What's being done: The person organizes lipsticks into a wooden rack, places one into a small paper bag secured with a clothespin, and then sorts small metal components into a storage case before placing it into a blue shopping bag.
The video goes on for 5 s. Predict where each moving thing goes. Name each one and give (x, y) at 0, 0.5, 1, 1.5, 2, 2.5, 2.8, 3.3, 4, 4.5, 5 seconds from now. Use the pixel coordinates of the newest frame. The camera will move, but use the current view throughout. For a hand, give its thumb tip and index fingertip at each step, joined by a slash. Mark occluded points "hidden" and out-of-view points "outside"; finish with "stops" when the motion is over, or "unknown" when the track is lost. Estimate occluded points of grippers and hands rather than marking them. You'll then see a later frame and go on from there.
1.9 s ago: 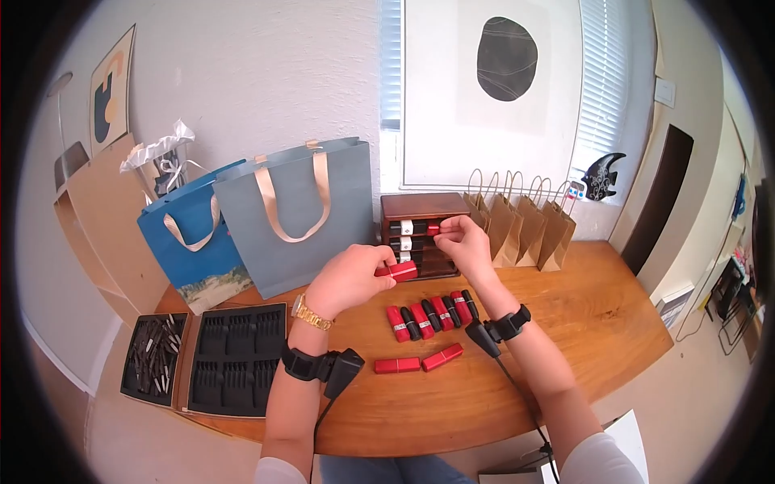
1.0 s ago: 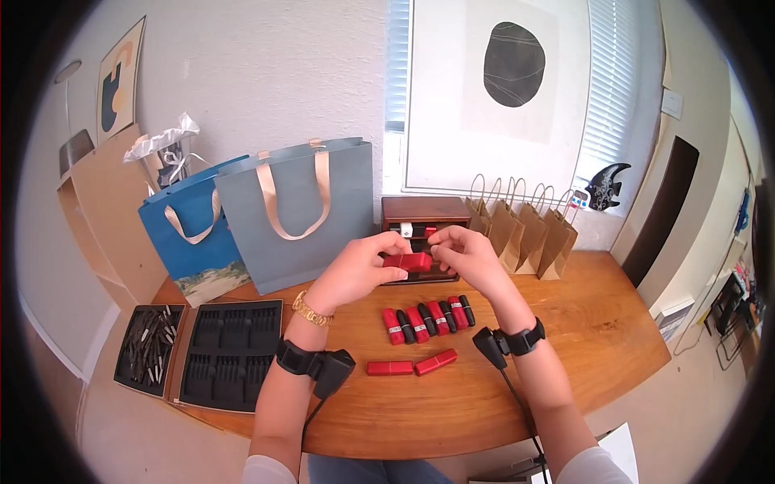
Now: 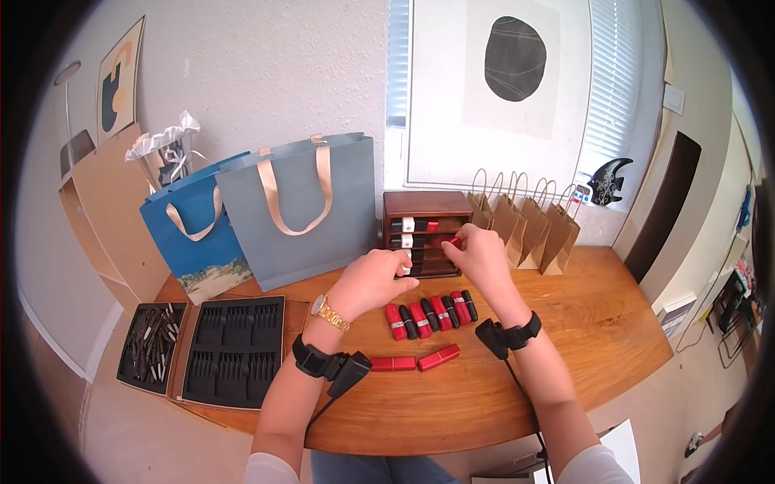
red square lipstick: (454, 244) (430, 242) stops
red square lipstick: (438, 356) (438, 356) (438, 356) (453, 320) (427, 261) (439, 266) (436, 264) (428, 256) stops
red square lipstick: (392, 363) (392, 363) (392, 363) (392, 363) (392, 363) (392, 363) (392, 363) (392, 363) (414, 307) (431, 257) (434, 275)
left hand: (415, 282)/(405, 268) (413, 284)/(402, 274) (432, 338)/(425, 321) (437, 330)/(439, 315) (414, 266)/(418, 252) (417, 286)/(410, 280) (420, 291)/(412, 285) (416, 305)/(405, 295) (415, 365)/(415, 357) (435, 263)/(432, 249) (449, 304)/(452, 295)
right hand: (444, 244)/(460, 243) (435, 252)/(437, 239) (434, 256)/(442, 241) (441, 250)/(447, 262) (429, 242)/(428, 257) (438, 261)/(442, 258) (436, 259)/(437, 256) (433, 263)/(432, 253) (442, 249)/(434, 250) (429, 252)/(431, 273) (442, 273)/(440, 283)

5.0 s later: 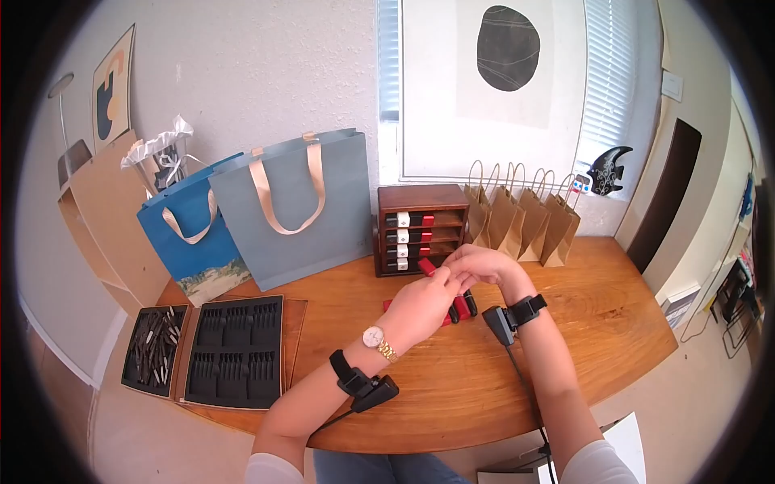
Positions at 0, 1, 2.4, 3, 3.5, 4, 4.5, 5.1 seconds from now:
small brown paper bag: (477, 214) (477, 214) (496, 217) (495, 219) (507, 226) (330, 324) (332, 301) (307, 305)
left hand: (446, 299)/(449, 290) (427, 319)/(430, 312) (417, 331)/(412, 302) (418, 331)/(420, 327) (382, 312)/(371, 294) (299, 289)/(372, 279) (297, 285)/(342, 265) (269, 290)/(308, 266)
right hand: (439, 268)/(438, 278) (430, 274)/(430, 261) (487, 210)/(490, 201) (494, 222)/(499, 197) (542, 214)/(560, 182) (399, 309)/(382, 316) (379, 333)/(365, 320) (352, 344)/(337, 336)

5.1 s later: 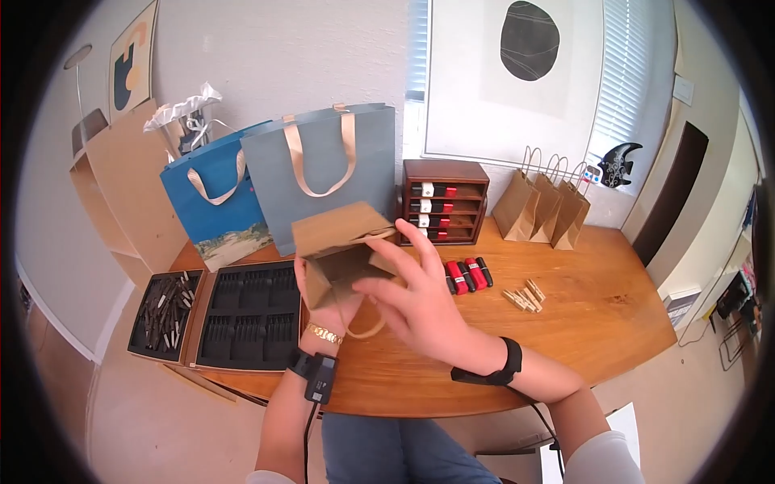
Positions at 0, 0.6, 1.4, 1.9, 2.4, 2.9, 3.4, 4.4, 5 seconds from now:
small brown paper bag: (344, 254) (339, 252) (346, 254) (346, 253) (373, 260) (403, 279) (381, 269) (392, 248) (398, 279)
pair of red and black tubes: hidden (416, 279) (408, 317) (433, 258) (424, 270) (403, 278) (387, 284) hidden hidden
left hand: (297, 248)/(337, 226) (302, 256)/(334, 240) (307, 254)/(340, 237) (312, 254)/(345, 238) (335, 249)/(379, 239) (360, 256)/(392, 253) (338, 260)/(381, 251) (344, 248)/(391, 256) (383, 259)/(365, 237)
right hand: (384, 296)/(372, 285) (408, 290)/(424, 269) (422, 322)/(418, 307) (432, 279)/(406, 249) (435, 296)/(386, 257) (394, 293)/(383, 284) (417, 274)/(392, 263) (408, 263)/(415, 213) (422, 251)/(434, 242)

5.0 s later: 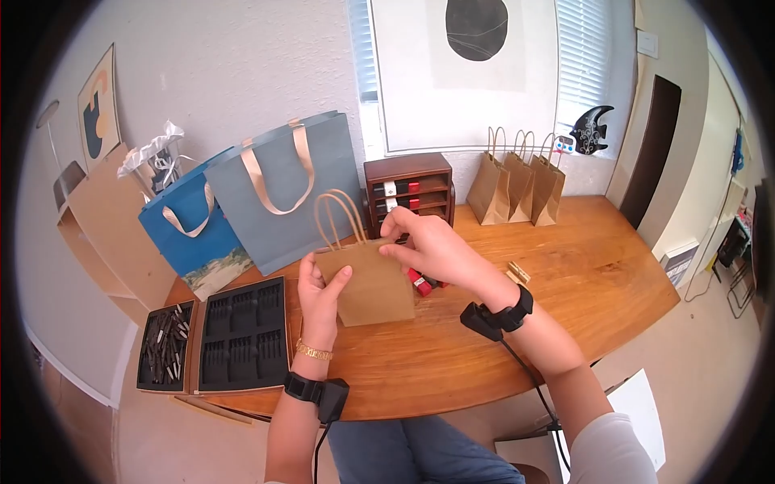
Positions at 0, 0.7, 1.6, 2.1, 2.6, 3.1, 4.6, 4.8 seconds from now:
small brown paper bag: (367, 283) (355, 299) (357, 307) (372, 303) (488, 138) (481, 159) (445, 192) (445, 192)
small brown paper bag: (489, 190) (489, 190) (489, 190) (489, 190) (489, 190) (489, 190) (490, 178) (495, 153)
wooden clothespin: hidden hidden (374, 264) (350, 255) (531, 100) (500, 134) hidden hidden
left hand: (350, 265)/(331, 246) (362, 271)/(355, 263) (371, 278)/(368, 271) (348, 273)/(349, 263) (349, 268)/(356, 268) (354, 272)/(360, 272) stops
right hand: (383, 253)/(396, 241) (485, 287)/(490, 277) (378, 258)/(375, 250) (388, 272)/(394, 250) (524, 136)/(526, 139) (494, 163)/(499, 170) (499, 180)/(497, 171) (533, 151)/(532, 144)

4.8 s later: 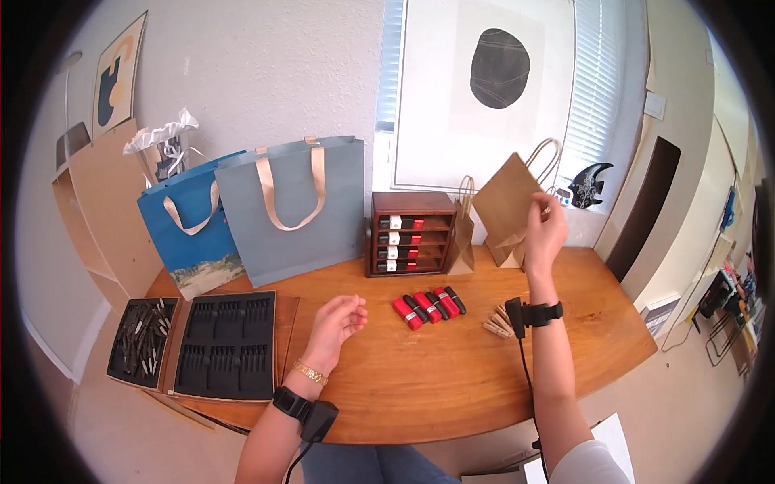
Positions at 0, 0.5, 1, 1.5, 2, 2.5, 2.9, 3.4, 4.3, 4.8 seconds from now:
small brown paper bag: (509, 206) (356, 268) (348, 270) (351, 283) (346, 277) (337, 286) (332, 287) (334, 287) (353, 293) (388, 309)
pair of red and black tubes: (411, 311) (411, 311) (411, 311) hidden hidden hidden (409, 313) (405, 308) (394, 325) hidden
left hand: (353, 298)/(361, 304) (309, 280)/(378, 278) (287, 279)/(342, 259) (290, 278)/(348, 265) (295, 279)/(338, 267) (291, 281)/(331, 267) (293, 281)/(326, 270) (294, 281)/(328, 268) (312, 281)/(347, 272) (341, 292)/(378, 291)
right hand: (537, 204)/(537, 197) (421, 260)/(418, 243) (406, 282)/(403, 248) (403, 287)/(397, 271) (381, 317)/(379, 306) (377, 330)/(365, 323) (410, 305)/(415, 294) (406, 320)/(417, 303) (398, 333)/(384, 318) (388, 332)/(380, 324)

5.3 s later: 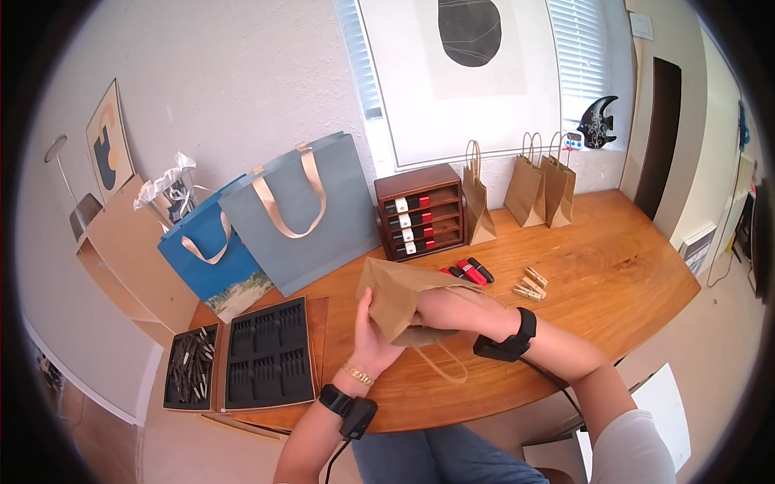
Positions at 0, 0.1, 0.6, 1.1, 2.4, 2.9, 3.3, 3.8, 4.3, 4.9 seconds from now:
small brown paper bag: (407, 299) (397, 294) (367, 276) (418, 276) (399, 305) (400, 312) (402, 316) (410, 293) (526, 149) (500, 194)
wooden clothespin: hidden hidden hidden hidden hidden (398, 274) (394, 278) (390, 250) (540, 110) (502, 163)
left hand: (370, 287)/(406, 283) (361, 288)/(398, 281) (337, 286)/(388, 276) (368, 284)/(384, 274) (389, 294)/(386, 287) (389, 294)/(388, 288) (392, 298)/(391, 290) (381, 288)/(376, 275) (378, 289)/(381, 290) (379, 290)/(384, 292)
right hand: (407, 318)/(403, 308) (407, 312)/(404, 303) (414, 289)/(399, 281) (428, 237)/(423, 210) (514, 293)/(518, 284) (400, 259)/(405, 257) (394, 273)/(395, 264) (420, 270)/(431, 259) (545, 142)/(549, 144) (513, 200)/(512, 194)

